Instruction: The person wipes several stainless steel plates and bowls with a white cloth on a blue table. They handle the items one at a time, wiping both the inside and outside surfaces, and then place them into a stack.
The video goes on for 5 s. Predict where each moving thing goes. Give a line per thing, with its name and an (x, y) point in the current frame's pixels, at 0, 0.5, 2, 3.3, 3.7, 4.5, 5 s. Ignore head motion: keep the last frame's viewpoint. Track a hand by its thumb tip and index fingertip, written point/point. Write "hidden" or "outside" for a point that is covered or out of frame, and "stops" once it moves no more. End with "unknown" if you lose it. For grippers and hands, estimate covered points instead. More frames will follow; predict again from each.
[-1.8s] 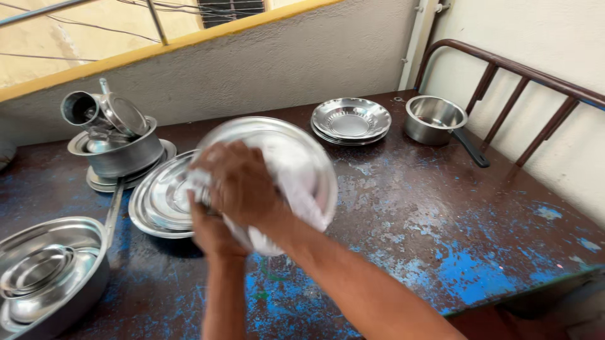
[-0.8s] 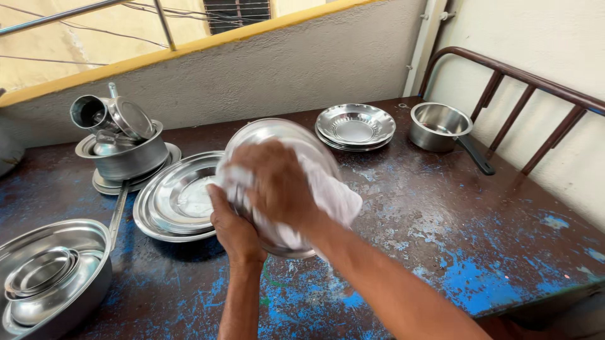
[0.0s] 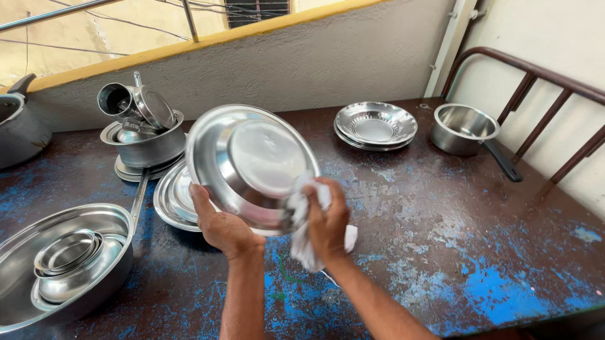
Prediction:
steel plate: (253, 169) (273, 190) (298, 185) (285, 194) (304, 197) (327, 209) (318, 200)
white cloth: (308, 225) (274, 168) (321, 227) (310, 207) (333, 183) (326, 171) (324, 173)
left hand: (189, 194)/(199, 181) (208, 192)/(227, 177) (258, 203)/(273, 192) (262, 228)/(257, 210) (275, 223)/(273, 209) (296, 244)/(291, 218) (301, 246)/(301, 216)
right hand: (305, 190)/(310, 186) (236, 115)/(240, 111) (318, 244)/(296, 218) (253, 225)/(242, 210) (314, 173)/(302, 148) (315, 137)/(317, 121) (330, 131)/(333, 120)

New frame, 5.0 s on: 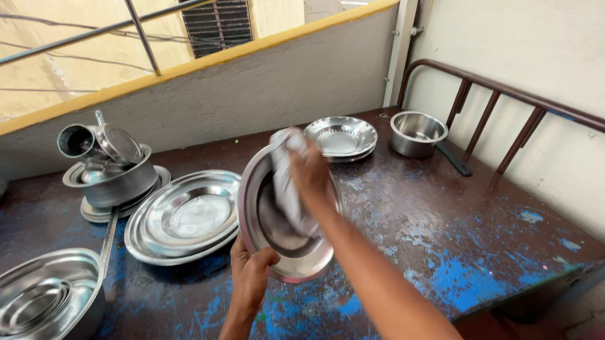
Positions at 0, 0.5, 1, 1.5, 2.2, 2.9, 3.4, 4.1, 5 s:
steel plate: (288, 210) (287, 206) (284, 202) (285, 216) (281, 202) (271, 223) (285, 223) (272, 210) (278, 216)
white cloth: (292, 183) (304, 182) (249, 221) (255, 217) (243, 215) (248, 227) (251, 223) (294, 190) (288, 200)
left hand: (276, 256)/(274, 226) (283, 250)/(274, 220) (237, 229)/(242, 215) (260, 240)/(251, 213) (266, 236)/(255, 215) (235, 234)/(232, 215) (261, 243)/(249, 211) (261, 238)/(248, 208) (248, 242)/(237, 224)
right hand: (293, 143)/(296, 133) (290, 135)/(286, 128) (215, 229)/(201, 203) (240, 196)/(234, 173) (288, 167)/(288, 151) (227, 222)/(207, 203) (242, 195)/(241, 178) (285, 140)/(278, 135) (276, 137)/(276, 128)

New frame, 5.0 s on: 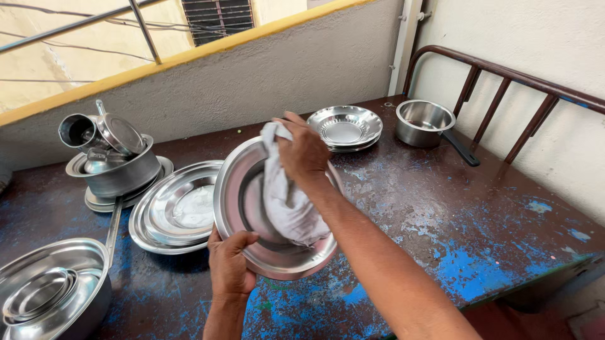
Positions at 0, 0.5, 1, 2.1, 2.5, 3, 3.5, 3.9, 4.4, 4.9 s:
steel plate: (278, 208) (273, 207) (242, 195) (251, 203) (239, 190) (317, 151) (336, 145) (331, 141) (332, 133) (332, 133)
white cloth: (288, 192) (300, 185) (269, 254) (300, 244) (334, 226) (341, 215) (342, 216) (347, 215) (348, 212) (328, 181)
left hand: (248, 235)/(237, 216) (239, 228)/(228, 210) (209, 216)/(219, 204) (189, 218)/(208, 206) (195, 208)/(208, 194) (305, 156)/(306, 159) (331, 152)/(333, 156) (336, 147)/(328, 144) (333, 151)/(333, 154) (325, 166)/(320, 158)
right hand: (276, 127)/(275, 119) (267, 153)/(249, 130) (247, 235)/(236, 207) (256, 241)/(237, 227) (339, 175)/(327, 185) (354, 167)/(345, 169) (352, 166)/(344, 163) (361, 169)/(351, 168) (361, 166)/(353, 167) (341, 159)/(341, 146)

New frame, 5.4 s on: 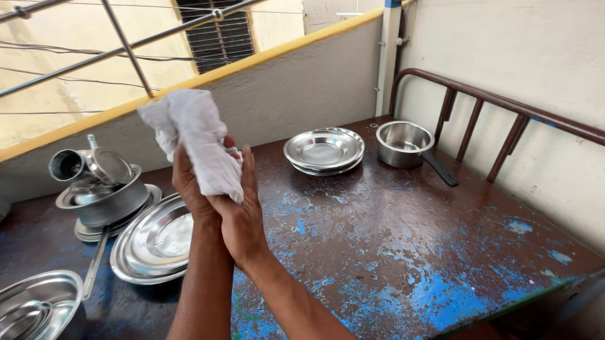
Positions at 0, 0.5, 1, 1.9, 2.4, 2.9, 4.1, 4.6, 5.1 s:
steel plate: (168, 234) (168, 234) (168, 234) (176, 232) (163, 230) (205, 213) (261, 235) (252, 220) (238, 214)
white cloth: (197, 140) (64, 88) (231, 222) (245, 267) (244, 269) (279, 242) (284, 238) (279, 221) (280, 217)
left hand: (200, 137)/(198, 118) (148, 95)/(156, 80) (209, 194)/(223, 189) (140, 267)/(114, 263) (130, 253)/(117, 255) (168, 241)/(162, 236) (237, 278)/(230, 258) (236, 266)/(226, 246) (233, 267)/(220, 250)
right hand: (201, 189)/(243, 153) (185, 284)/(224, 225) (252, 219)/(281, 184) (244, 235)/(237, 237) (242, 236)/(236, 237) (295, 204)/(280, 207) (281, 229)/(262, 213) (278, 225)/(266, 207) (283, 222)/(267, 201)

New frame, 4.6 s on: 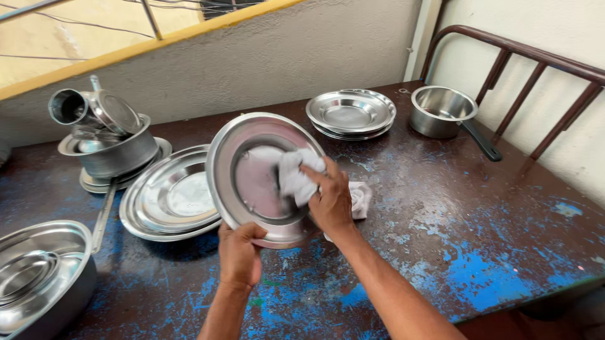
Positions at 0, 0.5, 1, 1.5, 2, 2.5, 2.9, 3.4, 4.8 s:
steel plate: (269, 179) (264, 172) (264, 174) (281, 184) (301, 184) (280, 180) (303, 192) (293, 190) (290, 189)
white cloth: (310, 182) (313, 177) (309, 174) (310, 194) (251, 202) (279, 169) (275, 159) (278, 175) (242, 143)
left hand: (260, 228)/(249, 205) (257, 229)/(242, 209) (254, 232)/(236, 210) (264, 235)/(249, 216) (275, 239)/(272, 222) (271, 240)/(269, 219) (279, 250)/(271, 218) (276, 241)/(265, 214) (255, 230)/(245, 214)
right hand: (308, 187)/(297, 165) (315, 184)/(300, 158) (312, 181)/(306, 153) (318, 190)/(308, 161) (254, 181)/(249, 164) (274, 140)/(275, 119) (274, 140)/(264, 118) (273, 148)/(267, 133) (245, 153)/(222, 126)

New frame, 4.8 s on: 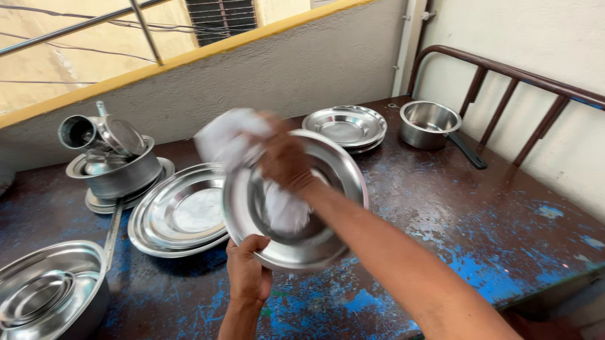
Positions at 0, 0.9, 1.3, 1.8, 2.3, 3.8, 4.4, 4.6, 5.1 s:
steel plate: (296, 200) (277, 190) (289, 199) (299, 206) (317, 207) (317, 197) (305, 193) (309, 208) (328, 195)
white cloth: (253, 161) (288, 195) (291, 227) (275, 216) (295, 220) (313, 216) (304, 212) (299, 196) (324, 188)
left hand: (263, 240)/(253, 225) (240, 214)/(248, 204) (247, 217)/(253, 207) (245, 218)/(249, 210) (263, 210)/(211, 192) (354, 213)/(343, 192) (335, 212)/(328, 187) (331, 196)/(322, 174) (344, 191)/(335, 166)
right hand: (256, 169)/(236, 146) (289, 196)/(293, 175) (298, 229)/(283, 216) (309, 195)/(310, 172) (359, 186)/(352, 189) (369, 194)/(353, 194) (359, 192)/(343, 206) (361, 197)/(344, 206) (374, 190)/(357, 194)

